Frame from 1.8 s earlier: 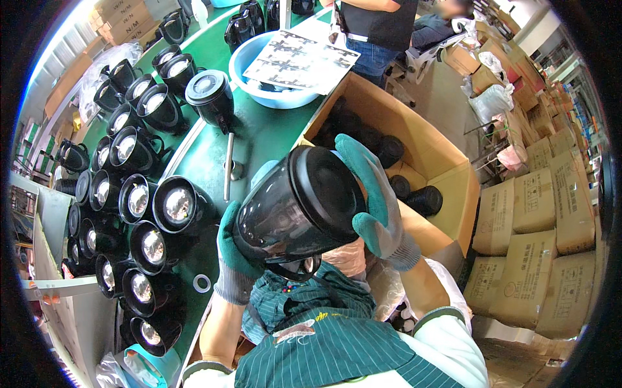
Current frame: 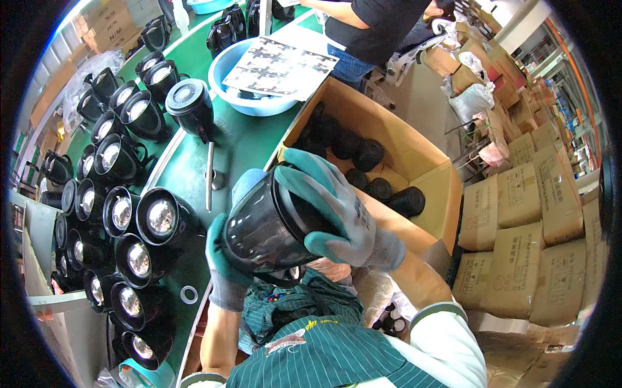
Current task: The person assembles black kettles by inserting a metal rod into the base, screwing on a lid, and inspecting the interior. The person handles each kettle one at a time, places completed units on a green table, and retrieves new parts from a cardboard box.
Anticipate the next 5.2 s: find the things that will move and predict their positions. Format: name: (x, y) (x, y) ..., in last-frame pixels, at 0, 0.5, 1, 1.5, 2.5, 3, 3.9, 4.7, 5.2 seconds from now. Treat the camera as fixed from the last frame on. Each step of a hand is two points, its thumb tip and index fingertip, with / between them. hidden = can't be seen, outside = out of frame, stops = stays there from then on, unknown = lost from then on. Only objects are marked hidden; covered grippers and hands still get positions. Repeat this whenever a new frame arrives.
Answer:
black kettle: (280, 221) (274, 239) (335, 222) (318, 229) (293, 234) (281, 244) (274, 248) (280, 264) (280, 264)
metal T-handle wrench: (211, 177) (211, 177) (211, 177) (211, 177) (211, 177) (211, 177) (207, 168) (280, 210) (271, 221)
left hand: (227, 224)/(238, 210) (184, 238)/(198, 213) (327, 282)/(253, 189) (313, 293)/(247, 193) (276, 290)/(260, 260) (248, 232)/(237, 200) (215, 184)/(197, 167) (268, 239)/(267, 204) (257, 232)/(257, 205)
right hand: (307, 250)/(289, 170) (361, 277)/(330, 197) (357, 190)/(333, 182) (367, 181)/(345, 162) (301, 255)/(292, 208) (286, 268)/(282, 203) (304, 226)/(292, 226) (332, 180)/(293, 173) (290, 199)/(274, 191)

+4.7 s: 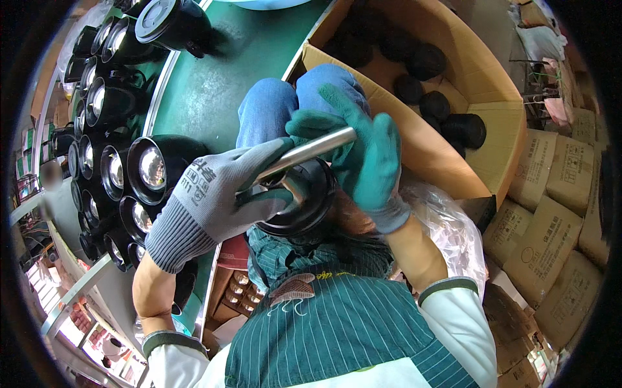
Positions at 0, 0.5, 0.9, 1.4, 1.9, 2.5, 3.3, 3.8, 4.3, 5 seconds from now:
metal T-handle wrench: (296, 160) (286, 169) (297, 179) (275, 175) (292, 186) (283, 159) (267, 161) (283, 140) (280, 160) (276, 160)
round black screw-on lid: (470, 131) (470, 131) (470, 131) (470, 131) (470, 131) (470, 131) (473, 133) (463, 126) (484, 24) hidden
left hand: (277, 206)/(278, 145) (265, 185)/(265, 142) (277, 168)/(277, 147) (298, 117)/(317, 113) (382, 138)/(378, 149) (294, 192)/(272, 176) (291, 197)/(260, 181) (315, 183)/(287, 169) (306, 199)/(283, 167) (292, 204)/(260, 176)
right hand: (387, 114)/(322, 91) (317, 131)/(294, 115) (355, 137)/(326, 149) (351, 272)/(344, 249) (311, 269)/(310, 266) (293, 307)/(275, 273) (453, 111)/(478, 110) (461, 127)/(476, 123) (483, 27)/(479, 21) (310, 93)/(286, 94)

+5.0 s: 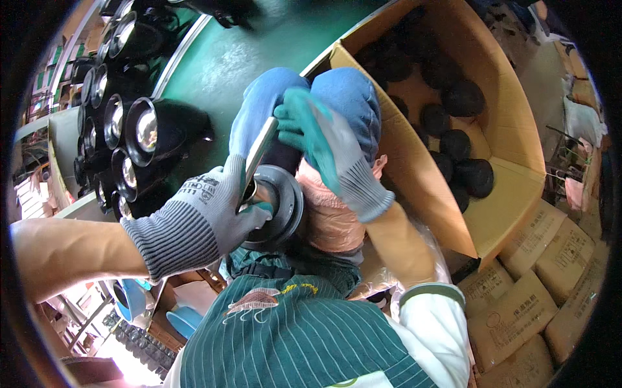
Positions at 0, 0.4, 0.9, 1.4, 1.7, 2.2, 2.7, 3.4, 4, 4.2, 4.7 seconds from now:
black kettle: (274, 204) (274, 204) (274, 204) (274, 204) (273, 211) (263, 272) (294, 223) outside outside stops
metal T-handle wrench: (255, 165) (246, 171) (257, 179) (257, 203) (239, 135) (233, 52) (217, 78) stops
left hand: (258, 213)/(237, 175) (268, 201)/(237, 163) (268, 226)/(251, 175) (242, 241)/(262, 193) (238, 184)/(243, 141) (243, 66)/(223, 66) (219, 145)/(198, 98) unknown
right hand: (308, 103)/(288, 95) (237, 127)/(233, 142) (283, 133)/(273, 137) (295, 188)/(296, 173) (279, 218)/(309, 162) (268, 307)/(253, 281) (300, 311)/(371, 204) outside (320, 14)/(284, 17) (323, 13)/(286, 20) (293, 14)/(272, 17)

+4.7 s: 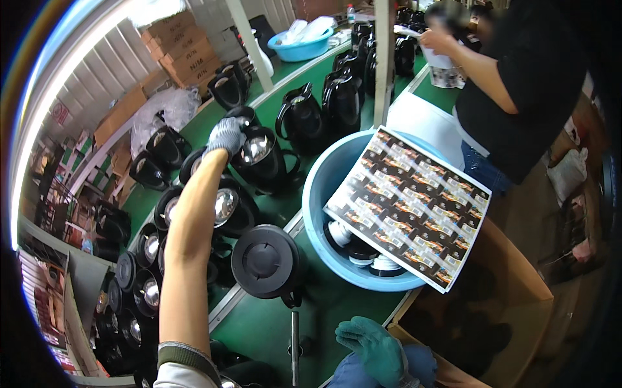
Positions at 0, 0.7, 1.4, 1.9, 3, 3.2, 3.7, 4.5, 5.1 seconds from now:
metal T-handle wrench: (294, 349) (294, 349) (294, 349) (294, 349) (294, 349) (294, 349) (294, 349) (308, 332) (305, 341)
black kettle with silver liner: (259, 157) (85, 249) hidden hidden outside (224, 365) (238, 380) (243, 351) (257, 354)
black kettle with silver liner: (240, 118) (121, 280) hidden hidden (98, 368) (143, 341) (165, 361) (174, 342) (178, 346)
left hand: (241, 136)/(244, 122) (58, 129)/(66, 99) unknown
right hand: (384, 337)/(355, 320) (379, 320)/(347, 303) (413, 344)/(376, 348) (403, 341)/(370, 340) (389, 365)/(363, 356) (391, 370)/(362, 359) (384, 373)/(357, 361) (303, 358)/(325, 329) (302, 363)/(323, 331)

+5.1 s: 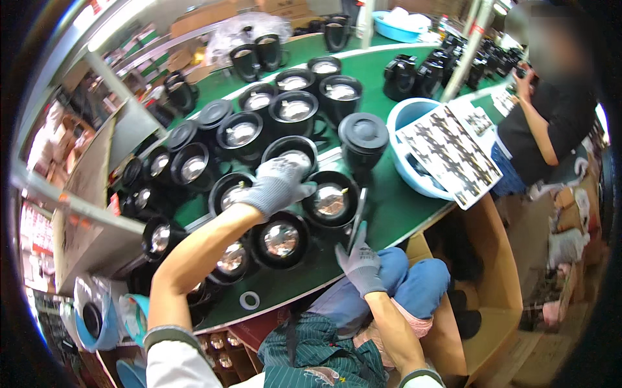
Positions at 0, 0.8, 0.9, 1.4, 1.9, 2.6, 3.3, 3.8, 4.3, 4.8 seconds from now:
black kettle with silver liner: (291, 158) (347, 52) (378, 41) (432, 333) (432, 331) (316, 301) (384, 306) (369, 327) (374, 327) (366, 336)
round black screw-on lid: hidden hidden hidden hidden (509, 347) (463, 322) (461, 316) (430, 357) (424, 348) (406, 371)
left hand: (314, 186)/(307, 168) (329, 67)/(338, 57) (352, 61)/(364, 47) (388, 328)/(440, 310) (409, 297)/(420, 275) (326, 294)/(327, 285) (339, 294)/(346, 282) (336, 285)/(348, 291) (351, 305)/(358, 291) (347, 291)/(362, 296)
right hand: (339, 247)/(369, 221) (404, 263)/(432, 234) (427, 249)/(463, 214) (417, 364)/(454, 338) (442, 362)/(453, 343) (461, 312)/(485, 313) (424, 356)/(456, 289) (383, 387)/(446, 338) (421, 369)/(459, 309) outside/(407, 372)

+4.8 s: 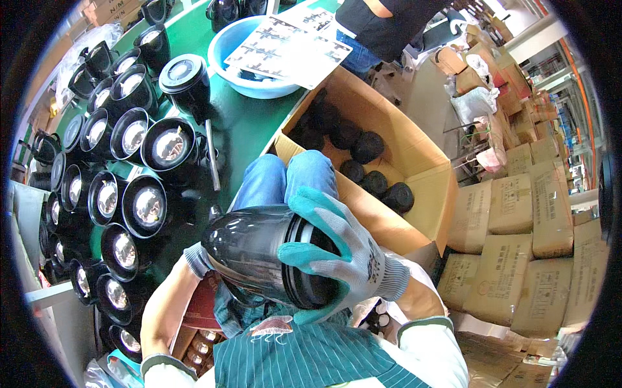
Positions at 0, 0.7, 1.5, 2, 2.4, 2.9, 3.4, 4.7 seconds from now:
black kettle with silver liner: (267, 252) (261, 219) (268, 233) (265, 216) (269, 219) (260, 216) (269, 223) (330, 239)
round black screw-on lid: (313, 264) (326, 205) (328, 240) (341, 202) (335, 207) (323, 205) (339, 212) hidden
left hand: (236, 223)/(257, 220) (227, 213)/(229, 196) (249, 212)/(255, 209) (227, 197)/(225, 178) (228, 204)/(228, 184) (227, 213)/(222, 188) (227, 210)/(226, 182) (312, 315)/(302, 267)
right hand: (303, 324)/(292, 262) (328, 222)/(332, 168) (313, 305)/(308, 231) (329, 207)/(310, 178) (326, 206)/(314, 184) (337, 233)/(313, 158) (346, 213)/(320, 175) (362, 222)/(333, 198)

